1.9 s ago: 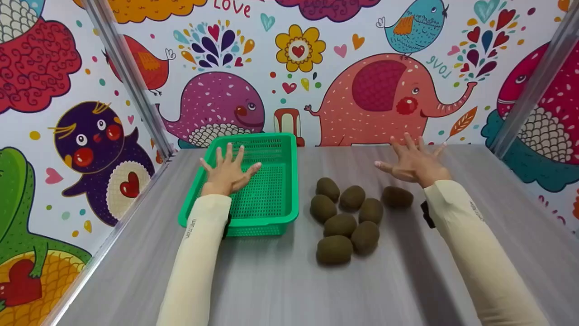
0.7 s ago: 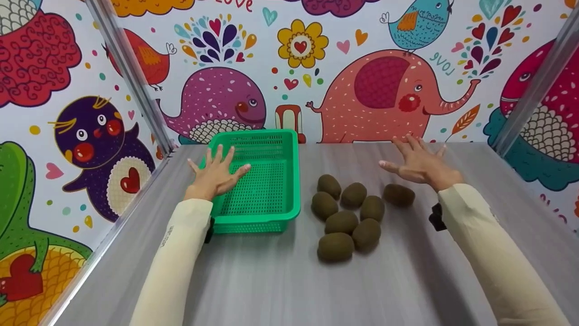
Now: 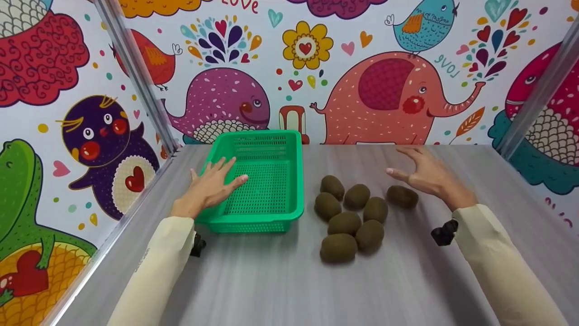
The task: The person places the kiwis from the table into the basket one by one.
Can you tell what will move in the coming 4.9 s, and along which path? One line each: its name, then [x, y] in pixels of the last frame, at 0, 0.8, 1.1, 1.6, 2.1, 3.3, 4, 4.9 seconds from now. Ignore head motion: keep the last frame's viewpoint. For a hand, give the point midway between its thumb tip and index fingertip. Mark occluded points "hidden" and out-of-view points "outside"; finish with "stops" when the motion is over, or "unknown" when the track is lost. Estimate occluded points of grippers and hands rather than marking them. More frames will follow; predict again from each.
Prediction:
brown kiwi: [402, 197] [402, 197] [402, 197] [402, 197] [401, 196] [401, 197] [396, 189] [384, 181]
left hand: [240, 171] [206, 183] [197, 190] [193, 192] [190, 194] [194, 200] stops
right hand: [390, 164] [402, 178] [408, 181] [407, 188] [403, 192] [399, 198] [395, 191] [387, 181]

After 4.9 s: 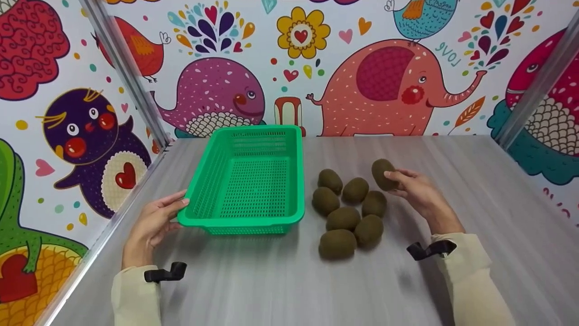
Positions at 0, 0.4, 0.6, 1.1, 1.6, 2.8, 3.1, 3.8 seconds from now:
brown kiwi: [385, 175] [378, 170] [369, 163] [346, 153] [326, 147] [274, 151] [270, 152] [262, 156]
right hand: [387, 175] [380, 168] [372, 163] [348, 151] [327, 145] [272, 148] [269, 149] [262, 152]

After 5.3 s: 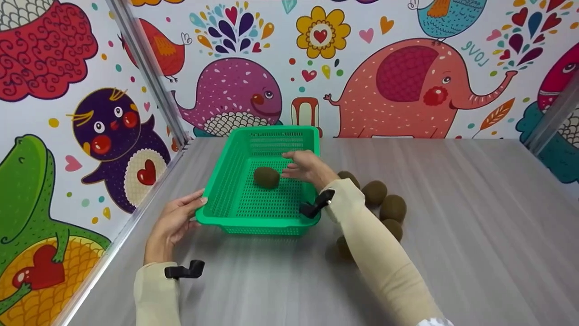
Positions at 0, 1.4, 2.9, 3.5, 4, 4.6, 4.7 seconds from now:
right hand: [288, 159] [320, 167] [394, 182] [403, 186] [405, 191] [392, 200] [391, 201]

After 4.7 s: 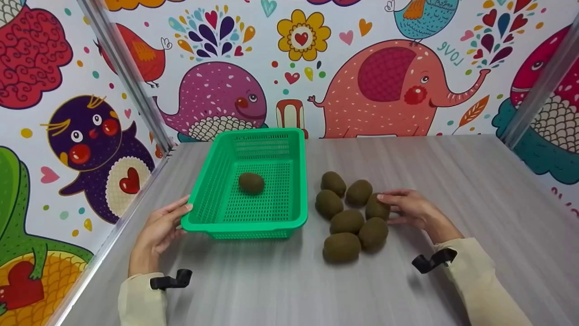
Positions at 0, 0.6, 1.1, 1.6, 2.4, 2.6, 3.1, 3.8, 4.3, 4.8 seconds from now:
brown kiwi: [377, 207] [378, 207] [379, 206] [381, 203] [379, 195] [379, 195] [380, 190] [375, 186] [366, 179] [355, 173]
right hand: [377, 199] [376, 202] [378, 202] [382, 198] [383, 194] [383, 193] [380, 188] [378, 180] [369, 174] [357, 168]

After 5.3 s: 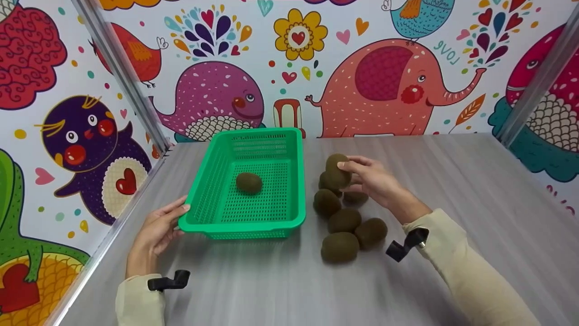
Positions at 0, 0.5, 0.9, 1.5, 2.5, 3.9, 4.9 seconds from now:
brown kiwi: [337, 171] [329, 169] [315, 161] [300, 158] [277, 156] [265, 170] [242, 166]
right hand: [340, 166] [330, 163] [316, 156] [300, 155] [279, 151] [269, 164] [270, 169]

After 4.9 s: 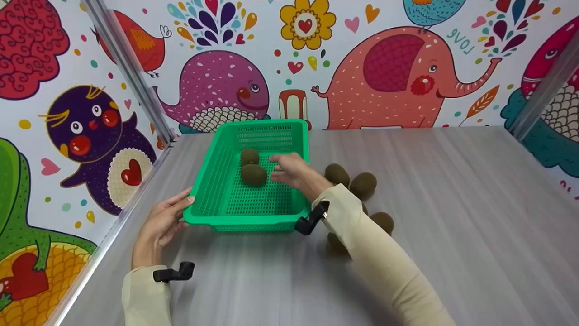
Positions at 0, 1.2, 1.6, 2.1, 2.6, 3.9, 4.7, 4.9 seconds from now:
right hand: [275, 162] [293, 166] [308, 167] [322, 168] [339, 160] [371, 165] [372, 175] [370, 178]

